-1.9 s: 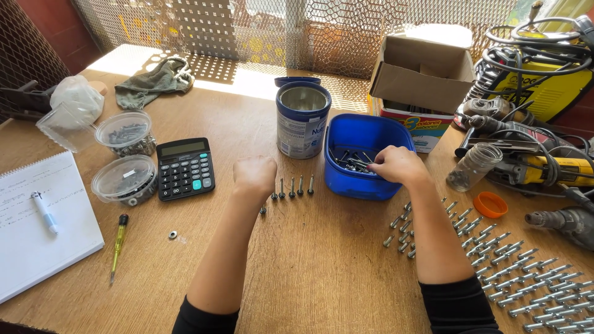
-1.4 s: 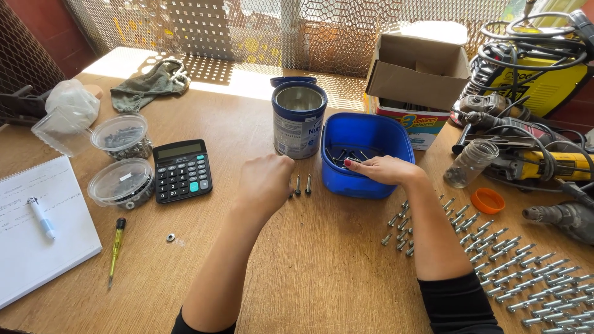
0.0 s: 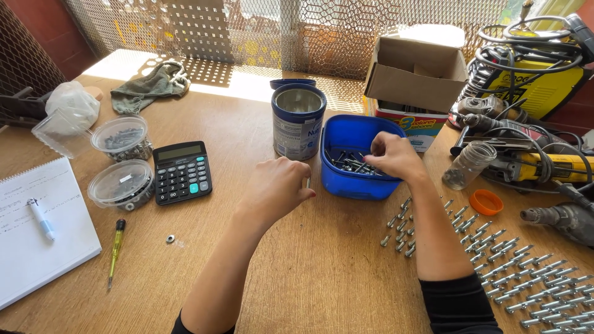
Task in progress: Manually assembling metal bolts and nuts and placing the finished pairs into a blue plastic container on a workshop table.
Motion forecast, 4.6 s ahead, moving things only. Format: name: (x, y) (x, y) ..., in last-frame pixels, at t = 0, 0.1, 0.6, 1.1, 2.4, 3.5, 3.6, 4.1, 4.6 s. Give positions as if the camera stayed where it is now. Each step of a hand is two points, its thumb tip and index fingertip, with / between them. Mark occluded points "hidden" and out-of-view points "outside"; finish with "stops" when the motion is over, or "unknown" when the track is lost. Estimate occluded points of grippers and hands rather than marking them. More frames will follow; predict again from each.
silver metal bolt: hidden (358, 154) (341, 152) (337, 156) hidden hidden hidden hidden hidden
silver metal bolt: hidden hidden hidden hidden hidden (344, 138) (341, 142) (337, 146) (316, 176)
left hand: (309, 195)/(306, 180) (308, 190)/(307, 177) (325, 152)/(329, 146) (321, 154)/(326, 151) (277, 178)/(279, 183) (329, 154)/(325, 136) (324, 149)/(321, 136) (317, 143)/(315, 135) (313, 167)/(318, 164)
right hand: (365, 161)/(370, 154) (366, 149)/(369, 142) (356, 142)/(351, 143) (353, 142)/(343, 150) (364, 171)/(367, 164) (367, 147)/(363, 133) (365, 151)/(364, 136) (361, 150)/(360, 141) (366, 145)/(363, 137)

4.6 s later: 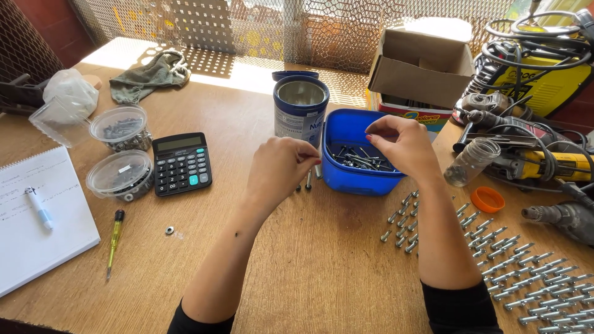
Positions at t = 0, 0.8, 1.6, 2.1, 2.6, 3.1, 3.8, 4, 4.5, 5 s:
silver metal bolt: hidden hidden hidden hidden hidden (344, 155) (311, 184) (303, 192) hidden hidden
left hand: (315, 160)/(319, 157) (282, 173)/(282, 177) (311, 180)/(305, 176) (328, 192)/(329, 182) (334, 154)/(338, 142) (330, 156)/(330, 143) (312, 180)/(317, 177) (308, 184)/(311, 182) (293, 184)/(295, 186) (294, 186)/(294, 188)
right hand: (369, 140)/(366, 130) (373, 166)/(375, 160) (372, 171)/(366, 164) (372, 172)/(367, 164) (367, 165)/(363, 161) (350, 151)/(349, 142) (346, 155)/(344, 150) (351, 150)/(351, 148) (376, 137)/(376, 135) (383, 138)/(384, 136)

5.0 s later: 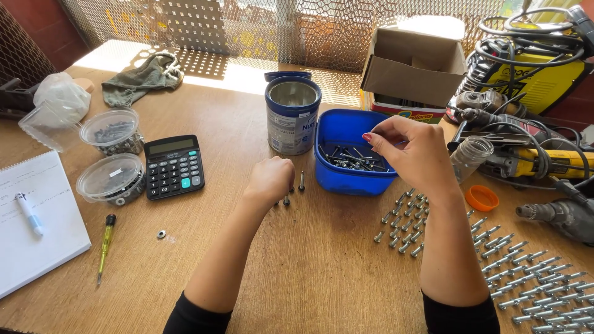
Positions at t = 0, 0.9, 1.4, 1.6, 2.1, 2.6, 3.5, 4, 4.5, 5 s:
silver metal bolt: hidden hidden (362, 140) (359, 127) (312, 165) (311, 171) hidden hidden hidden hidden
left hand: (286, 186)/(286, 189) (293, 177)/(291, 162) (294, 164)/(294, 145) (299, 156)/(301, 137) (309, 147)/(311, 138) (304, 161)/(310, 156) (297, 185)/(297, 183) (293, 185)/(294, 183) (301, 173)/(298, 171) (302, 170)/(299, 165)
right hand: (370, 137)/(372, 135) (357, 148)/(357, 144) (360, 132)/(357, 126) (359, 117)/(358, 108) (313, 160)/(320, 111) (313, 170)/(311, 126) (341, 147)/(338, 122) (346, 144)/(343, 123) (336, 138)/(335, 129) (317, 148)/(325, 145)

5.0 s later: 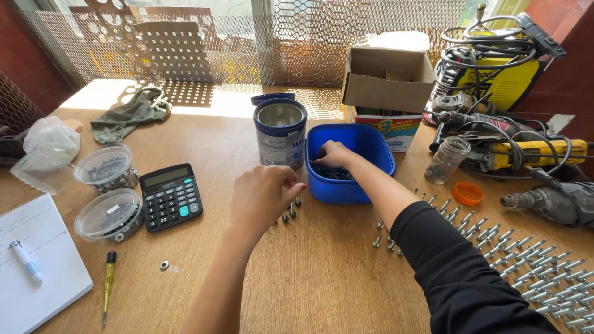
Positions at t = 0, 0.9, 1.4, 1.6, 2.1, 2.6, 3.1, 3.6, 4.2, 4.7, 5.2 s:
silver metal bolt: hidden (313, 137) (311, 185) (311, 189) hidden hidden hidden hidden hidden hidden hidden
left hand: (299, 187)/(295, 183) (305, 179)/(302, 174) (305, 171)/(302, 162) (306, 178)/(308, 172) (305, 191)/(307, 188) (299, 200)/(299, 199) (297, 200)/(297, 198) (305, 187)/(300, 181) (295, 183)/(289, 177) (291, 183)/(286, 177) (290, 180)/(287, 173)
right hand: (309, 164)/(316, 160) (318, 126)/(319, 124) (308, 181)/(304, 173) (308, 186)/(305, 178) (331, 180)/(326, 174) (334, 179)/(332, 171) (338, 177)/(335, 169) (340, 164)/(340, 160) (330, 156)/(328, 152) (322, 159)/(328, 161) (326, 127)/(327, 121)

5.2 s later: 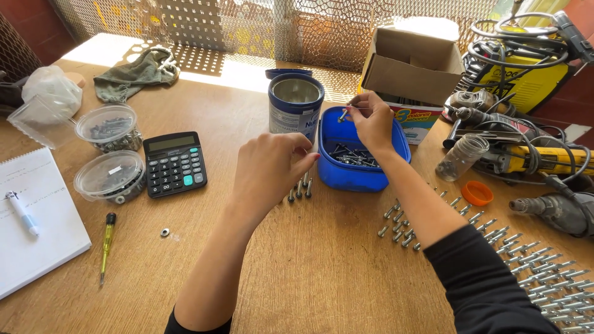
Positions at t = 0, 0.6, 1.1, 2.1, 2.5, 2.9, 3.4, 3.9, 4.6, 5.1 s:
silver metal bolt: (344, 114) (316, 163) (319, 194) (311, 200) stops
silver metal bolt: hidden hidden hidden hidden hidden hidden hidden (332, 131) (315, 157) (298, 204)
left hand: (313, 157)/(308, 150) (314, 156)/(318, 149) (319, 183)/(324, 182) (306, 164)/(308, 159) (307, 165)/(309, 154) (311, 161)/(309, 150) (310, 161)/(310, 152) (317, 155)/(320, 140) (309, 161)/(308, 160) (296, 201)/(298, 196)
right hand: (348, 108)/(350, 101) (316, 164)/(332, 148) (347, 160)/(350, 139) (360, 141)/(364, 127) (339, 144)/(340, 138) (336, 154)/(341, 148) (358, 142)/(348, 143) (342, 123)/(336, 114) (320, 159)/(314, 154) (357, 130)/(356, 123)

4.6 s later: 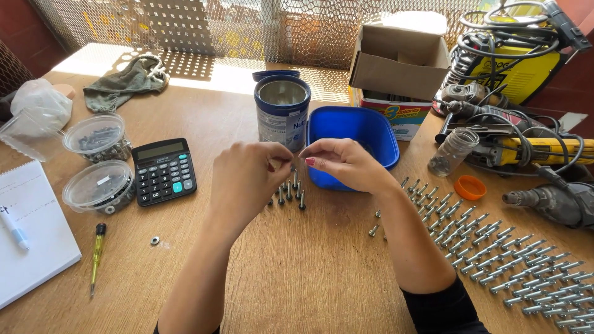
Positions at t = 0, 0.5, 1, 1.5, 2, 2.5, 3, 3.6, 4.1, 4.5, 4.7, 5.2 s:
silver metal bolt: (299, 158) (288, 205) stops
silver metal bolt: hidden hidden hidden hidden hidden hidden hidden (301, 168) (302, 165) (284, 176) (280, 199) (279, 208)
left hand: (293, 162)/(293, 161) (287, 202)/(289, 196) (291, 205)/(292, 200) (291, 167)/(288, 158) (287, 163)/(289, 145) (286, 169)/(287, 142) (289, 168)/(292, 150) (302, 159)/(299, 146) (300, 175)/(305, 160) (293, 177)/(296, 170) (284, 196)/(284, 189) (278, 205)/(280, 200)
right hand: (306, 159)/(300, 154) (341, 130)/(340, 122) (344, 130)/(344, 123) (338, 128)/(339, 122) (327, 155)/(337, 147) (337, 154)/(335, 152) (352, 125)/(347, 124) (311, 156)/(305, 134) (306, 164)/(305, 137) (331, 144)/(328, 126) (338, 143)/(334, 125) (341, 143)/(336, 130)

